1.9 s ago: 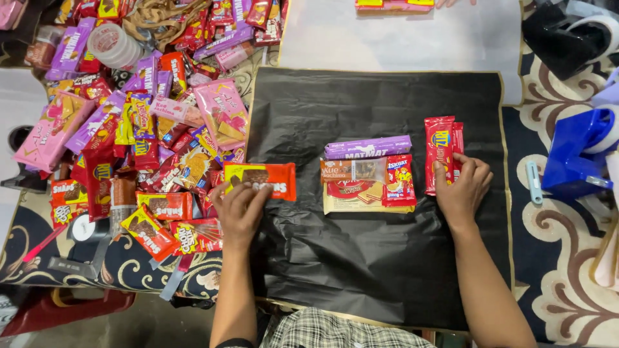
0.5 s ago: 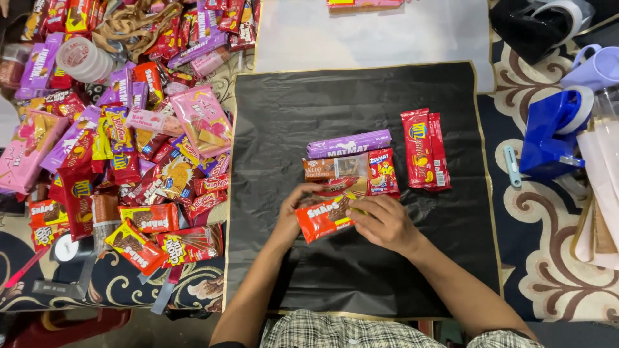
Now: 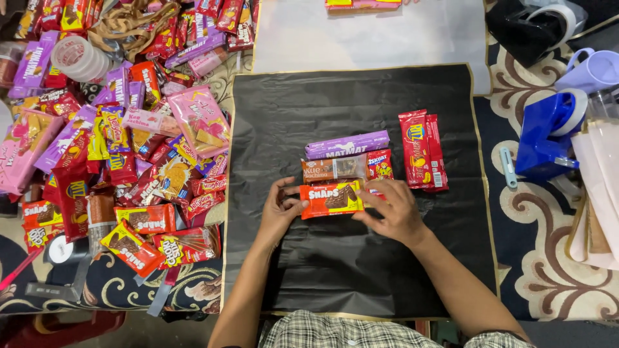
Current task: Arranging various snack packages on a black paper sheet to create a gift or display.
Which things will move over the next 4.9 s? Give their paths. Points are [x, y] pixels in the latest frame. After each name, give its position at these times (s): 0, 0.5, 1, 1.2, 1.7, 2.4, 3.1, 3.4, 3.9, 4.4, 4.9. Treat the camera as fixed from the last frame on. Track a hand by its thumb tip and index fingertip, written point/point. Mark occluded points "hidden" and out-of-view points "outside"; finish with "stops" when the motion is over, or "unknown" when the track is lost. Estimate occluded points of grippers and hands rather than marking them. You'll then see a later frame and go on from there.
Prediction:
orange Snaps packet: [145, 219] [145, 219] [145, 219] [145, 219] [144, 216] [148, 205] [299, 185] [330, 192] [331, 199] [326, 227] [170, 170]
left hand: [308, 202]/[293, 179] [314, 197]/[298, 178] [306, 183]/[294, 160] [301, 181]/[296, 161] [168, 214]/[151, 209] [171, 215]/[130, 195] [308, 213]/[290, 173] [340, 222]/[337, 179] [339, 227]/[342, 187] [328, 238]/[311, 198] [176, 171]/[143, 146]
right hand: [356, 212]/[356, 192] [380, 179]/[386, 158] [380, 180]/[384, 158] [384, 177]/[387, 158] [385, 176]/[386, 161] [385, 175]/[387, 161] [365, 203]/[367, 187] [352, 216]/[352, 197] [351, 221]/[355, 211] [346, 240]/[345, 239] [343, 238]/[341, 238]

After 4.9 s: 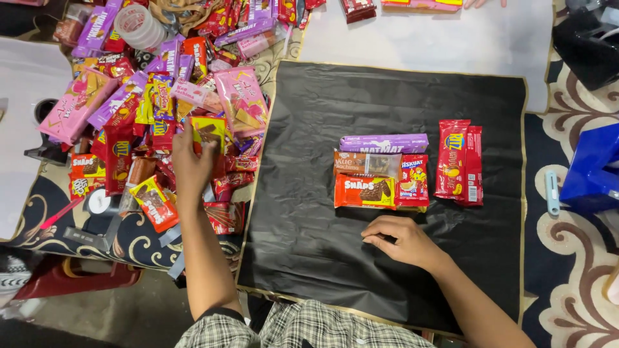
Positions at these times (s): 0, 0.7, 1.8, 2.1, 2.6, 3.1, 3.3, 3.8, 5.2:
orange Snaps packet: [155, 203] [130, 184] [367, 192] [374, 191] [379, 189] [373, 190] [375, 188] [371, 190] [372, 193]
left hand: [213, 145]/[187, 117] [156, 188]/[112, 188] [357, 213]/[347, 175] [365, 211]/[362, 187] [374, 209]/[353, 153] [331, 166]/[330, 139] [341, 165]/[341, 138] [338, 164]/[339, 140] [338, 159]/[345, 135]
right hand: [366, 237]/[363, 237] [364, 237]/[362, 235] [420, 186]/[428, 178] [418, 186]/[425, 176] [409, 185]/[417, 162] [423, 163]/[430, 143] [424, 161]/[428, 141] [426, 166]/[426, 143] [438, 170]/[432, 145]

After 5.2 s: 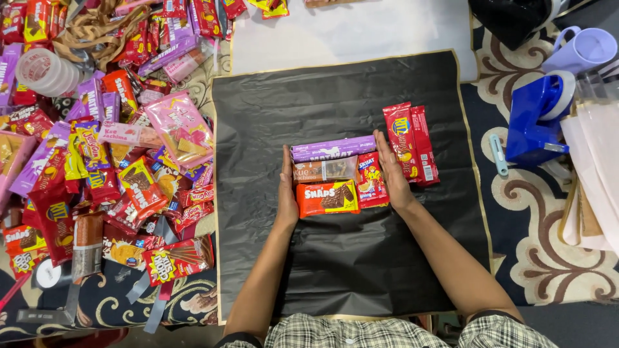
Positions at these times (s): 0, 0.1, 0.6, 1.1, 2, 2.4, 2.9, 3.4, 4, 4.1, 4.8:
left hand: [287, 172]/[290, 144] [288, 173]/[292, 144] [295, 172]/[289, 146] [314, 179]/[311, 156] [295, 171]/[287, 145] [282, 179]/[272, 153] [220, 196]/[212, 184] [216, 195]/[205, 183] [220, 202]/[207, 189] [212, 204]/[196, 191] [216, 199]/[205, 192]
right hand: [388, 158]/[379, 133] [389, 157]/[378, 132] [382, 158]/[377, 132] [367, 169]/[374, 136] [372, 167]/[375, 136] [384, 160]/[380, 134] stops

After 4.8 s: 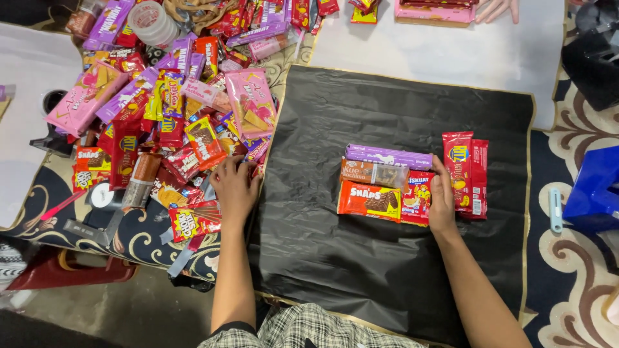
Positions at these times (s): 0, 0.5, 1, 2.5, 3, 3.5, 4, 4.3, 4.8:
orange Snaps packet: [205, 142] [204, 140] [197, 148] [190, 166] stops
red Biskuat packet: hidden hidden hidden [266, 155] [390, 206] [419, 196] stops
left hand: [261, 177]/[253, 168] [224, 158]/[215, 154] [232, 149]/[221, 142] [239, 156]/[246, 151] [375, 197]/[369, 185] [350, 168]/[348, 141] stops
right hand: [436, 183]/[433, 159] [434, 181]/[432, 158] [434, 181]/[432, 159] [442, 183]/[433, 164] [403, 213]/[414, 190] [421, 200]/[435, 187] [424, 202]/[436, 191] [424, 205]/[435, 189] [422, 207]/[429, 182]

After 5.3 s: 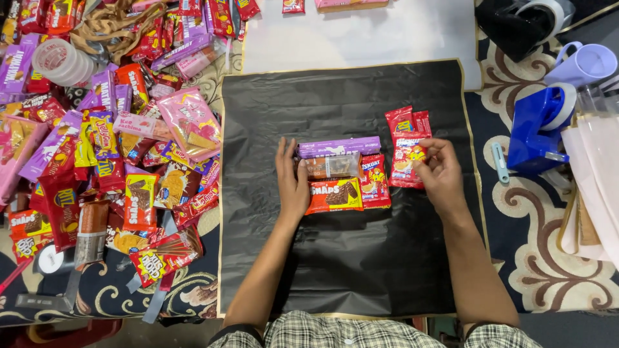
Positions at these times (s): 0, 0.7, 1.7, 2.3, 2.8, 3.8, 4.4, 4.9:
red Biskuat packet: [409, 160] [186, 158] [169, 161] stops
small red biscuit packet: hidden hidden [309, 216] [378, 185] [374, 180] stops
small red biscuit packet: hidden hidden hidden hidden hidden hidden [352, 211] [390, 172]
left hand: [302, 164]/[295, 141] [197, 166]/[169, 156] [304, 219]/[288, 193] [272, 197]/[265, 184] [197, 221]/[191, 203] [207, 201]/[205, 198] [353, 221]/[359, 223] [342, 194]/[345, 173]
right hand: [409, 167]/[418, 143] [403, 152]/[405, 146] [367, 196]/[367, 184] [381, 183]/[383, 166] [377, 177]/[383, 164] [383, 171]/[386, 160] [359, 207]/[353, 193] [394, 169]/[400, 154]

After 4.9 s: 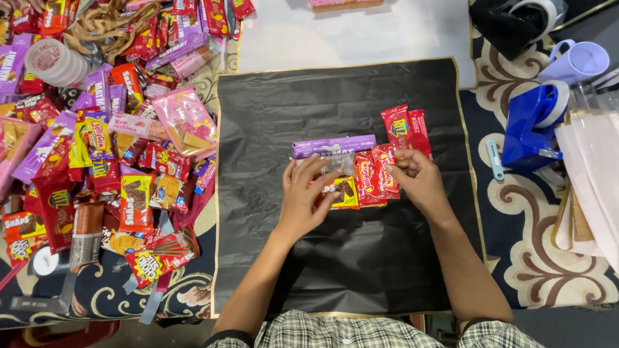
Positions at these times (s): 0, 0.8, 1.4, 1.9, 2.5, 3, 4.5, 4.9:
small red biscuit packet: [386, 171] [393, 171] [392, 171] [370, 182] [217, 189] [196, 193] [188, 210] [188, 210]
left hand: [339, 194]/[341, 173] [372, 202]/[374, 181] [377, 210]/[379, 179] [352, 205]/[346, 175] [215, 197]/[198, 186] [186, 201]/[177, 187] [230, 203]/[225, 191] [279, 198]/[271, 174]
right hand: [390, 168]/[396, 153] [397, 166]/[403, 138] [394, 166]/[396, 147] [377, 181]/[383, 163] [369, 178]/[368, 162] [383, 163]/[387, 150] [394, 154]/[394, 150] [391, 157]/[386, 147]

